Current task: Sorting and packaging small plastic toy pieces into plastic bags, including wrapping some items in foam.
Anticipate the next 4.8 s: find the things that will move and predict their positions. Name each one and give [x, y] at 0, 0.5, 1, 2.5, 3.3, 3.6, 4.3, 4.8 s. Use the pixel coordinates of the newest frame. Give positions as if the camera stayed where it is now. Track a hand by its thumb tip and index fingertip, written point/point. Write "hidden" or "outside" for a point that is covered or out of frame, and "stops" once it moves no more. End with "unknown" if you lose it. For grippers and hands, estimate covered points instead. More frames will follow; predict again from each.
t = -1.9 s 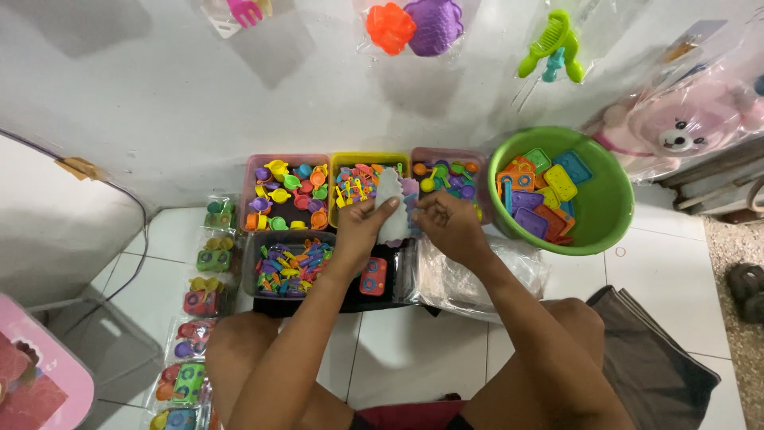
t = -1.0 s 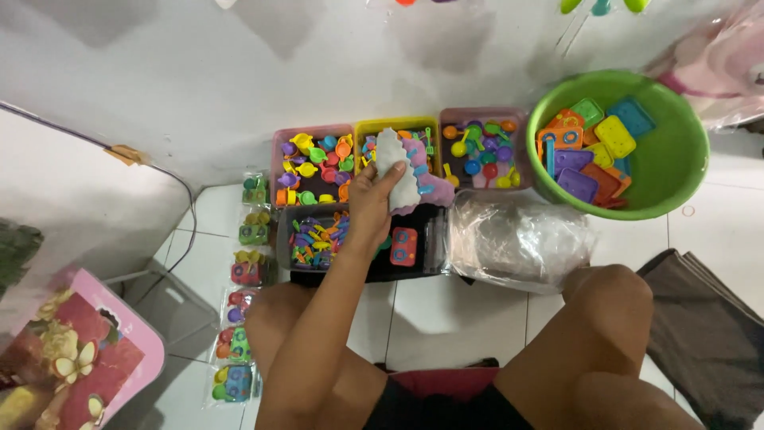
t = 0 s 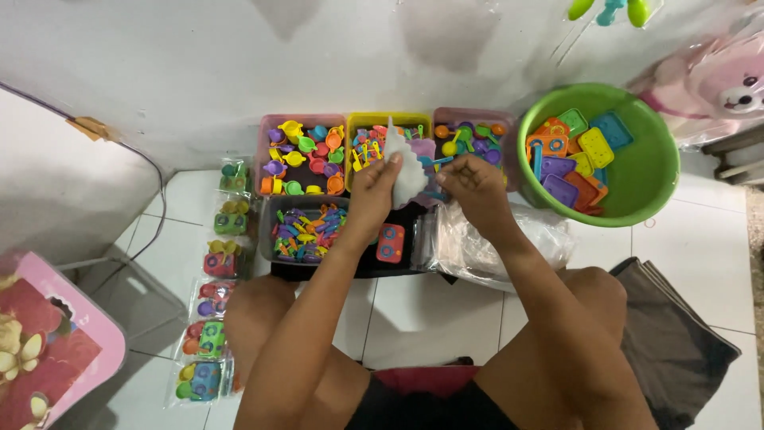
purple and white wiping cloth: [408, 167] [328, 129] [243, 138] [158, 162] [408, 173] [418, 157] stops
yellow toy cup: [335, 155] hidden hidden [280, 160] [400, 148] [429, 143] [424, 143] [421, 143]
small blue toy utensils: [433, 170] [402, 208] hidden hidden [401, 216] stops
left hand: [396, 154]/[407, 162] [251, 138]/[285, 122] [212, 141]/[227, 128] [129, 134]/[150, 166] [404, 157]/[400, 140] [397, 141]/[400, 126] [397, 156]/[402, 146] [377, 146]/[397, 144]
right hand: [439, 173]/[443, 167] [413, 208]/[426, 211] [365, 203]/[371, 202] [316, 166]/[313, 160] [406, 168]/[420, 134] [445, 167]/[442, 155] [419, 167]/[436, 174] [428, 157]/[428, 152]

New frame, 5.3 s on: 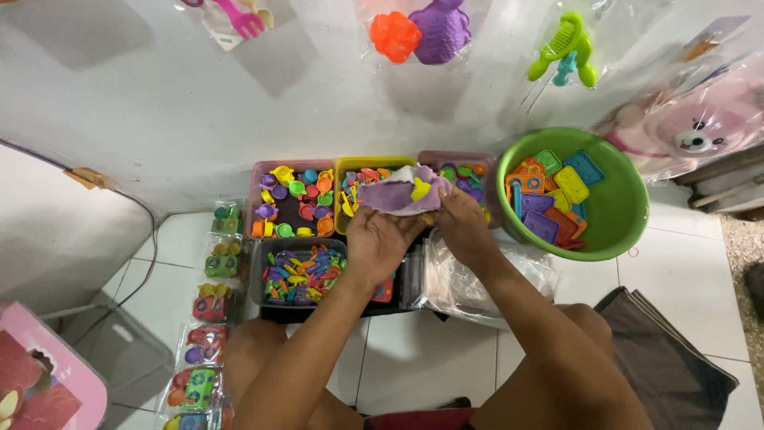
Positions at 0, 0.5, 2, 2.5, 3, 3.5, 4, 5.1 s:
purple and white wiping cloth: [403, 193] [410, 205] [414, 207] [413, 207] [415, 209] [415, 205] [409, 193] [409, 195]
yellow toy cup: [419, 189] [419, 212] [418, 204] hidden hidden hidden hidden hidden
left hand: [375, 204]/[398, 190] [409, 209]/[408, 206] [405, 214]/[408, 199] [406, 216]/[412, 207] [408, 219]/[406, 192] [403, 207]/[398, 189] [400, 199]/[391, 177] [406, 206]/[404, 193]
right hand: [439, 193]/[432, 197] [427, 191]/[416, 205] [431, 206]/[434, 200] [432, 210]/[434, 227] [421, 223]/[421, 221] [408, 230]/[411, 209] [420, 204]/[430, 210] [410, 231]/[418, 214]

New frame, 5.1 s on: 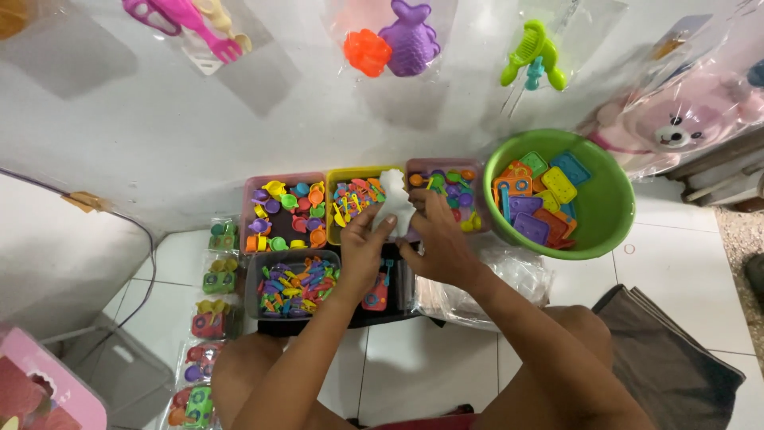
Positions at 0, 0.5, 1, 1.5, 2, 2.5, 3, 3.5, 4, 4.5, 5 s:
purple and white wiping cloth: [395, 205] [397, 214] [401, 216] [401, 211] [397, 200] [406, 199] [393, 188] [418, 198] [412, 201] [415, 202] [416, 206]
yellow toy cup: hidden hidden hidden hidden hidden hidden [393, 192] [413, 208] [409, 202] [405, 209] [400, 214]
left hand: [393, 217]/[391, 204] [386, 211]/[387, 202] [392, 212]/[399, 209] [393, 215]/[394, 205] [375, 205]/[375, 202] [393, 214]/[397, 206] [380, 205]/[386, 202] [395, 219]/[400, 206] [396, 217]/[396, 203] [390, 212]/[392, 207] [381, 211]/[384, 212]
right hand: [398, 241]/[405, 224] [398, 237]/[404, 223] [412, 211]/[405, 195] [409, 212]/[402, 210] [424, 200]/[422, 201] [415, 211]/[408, 200] [430, 200]/[428, 196] [419, 205]/[415, 211] [411, 221]/[415, 221] [420, 222]/[418, 203] [408, 224]/[415, 208]

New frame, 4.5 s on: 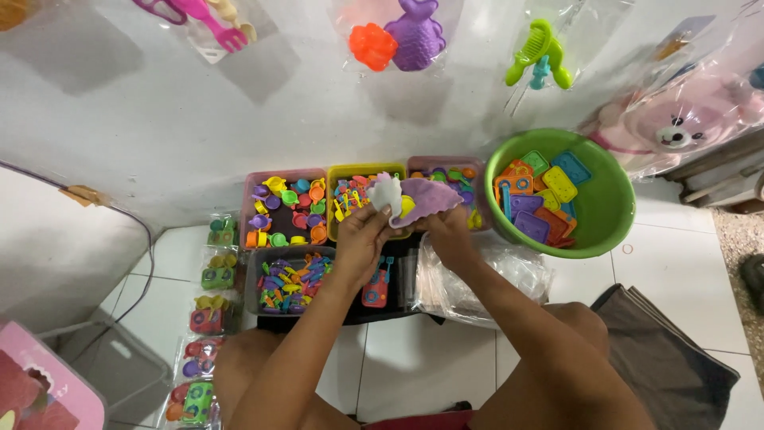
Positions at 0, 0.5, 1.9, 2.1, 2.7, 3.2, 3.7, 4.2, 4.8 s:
purple and white wiping cloth: [415, 198] [417, 203] [409, 207] [412, 210] [407, 208] [405, 200] [413, 207] [408, 216] [414, 214]
yellow toy cup: [406, 205] [400, 210] [399, 216] [399, 215] [399, 212] [391, 208] [392, 210] [386, 213] [368, 202]
left hand: [390, 209]/[392, 203] [382, 208]/[384, 209] [399, 205]/[396, 205] [415, 224]/[399, 203] [387, 206]/[389, 197] [357, 199]/[372, 193] [394, 211]/[386, 203] [381, 205]/[375, 196] [353, 190]/[370, 199]
right hand: [421, 218]/[419, 199] [408, 221]/[416, 205] [413, 219]/[422, 218] [410, 214]/[415, 207] [414, 214]/[419, 212] [405, 222]/[415, 210] [406, 221]/[415, 206] [401, 229]/[410, 207] [396, 232]/[406, 204]

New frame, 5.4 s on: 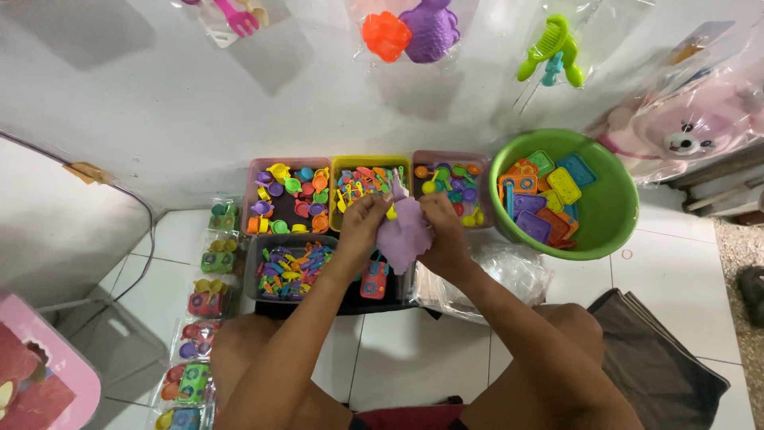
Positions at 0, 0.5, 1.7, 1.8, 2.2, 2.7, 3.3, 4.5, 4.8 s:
purple and white wiping cloth: [405, 226] [406, 221] [434, 194] [434, 193] [433, 199] [435, 197] [436, 200] [416, 219] [412, 225]
yellow toy cup: [392, 211] [396, 207] [411, 198] [412, 197] [412, 197] [411, 197] [410, 198] [399, 202] hidden
left hand: [390, 194]/[394, 204] [398, 204]/[395, 195] [414, 229]/[406, 208] [406, 227]/[402, 205] [418, 231]/[410, 212] [396, 216]/[402, 193] [413, 222]/[410, 192] [401, 206]/[397, 202] [392, 199]/[395, 207]
right hand: [398, 229]/[414, 218] [404, 228]/[414, 203] [422, 213]/[429, 193] [422, 215]/[428, 195] [421, 216]/[430, 199] [415, 213]/[430, 192] [423, 208]/[435, 191] [414, 210]/[421, 192] [408, 219]/[419, 198]

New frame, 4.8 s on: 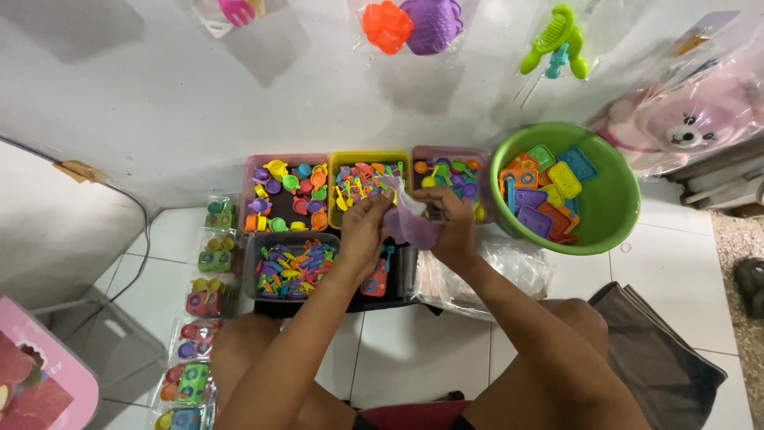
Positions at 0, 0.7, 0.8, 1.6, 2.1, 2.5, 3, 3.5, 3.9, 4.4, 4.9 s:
purple and white wiping cloth: [409, 219] [407, 220] [408, 216] [410, 222] [396, 220] [412, 209] [424, 197] [427, 203] [424, 203] [432, 199] [411, 211]
yellow toy cup: hidden hidden hidden [398, 204] [390, 198] [384, 193] [395, 202] [405, 212] [400, 210] [381, 188] [397, 194]
left hand: [389, 192]/[392, 201] [391, 201]/[396, 203] [395, 198]/[398, 197] [395, 196]/[400, 203] [388, 207]/[393, 227] [374, 185]/[385, 187] [407, 211]/[398, 182] [416, 224]/[414, 189] [408, 219]/[409, 185] [388, 193]/[380, 177] [399, 202]/[385, 178]
right hand: [405, 213]/[416, 192] [410, 212]/[410, 191] [410, 222]/[409, 192] [410, 212]/[411, 188] [403, 215]/[397, 195] [415, 203]/[420, 190] [428, 203]/[434, 202] [419, 203]/[420, 209] [419, 200]/[417, 209] [420, 210]/[427, 193] [421, 217]/[410, 197]

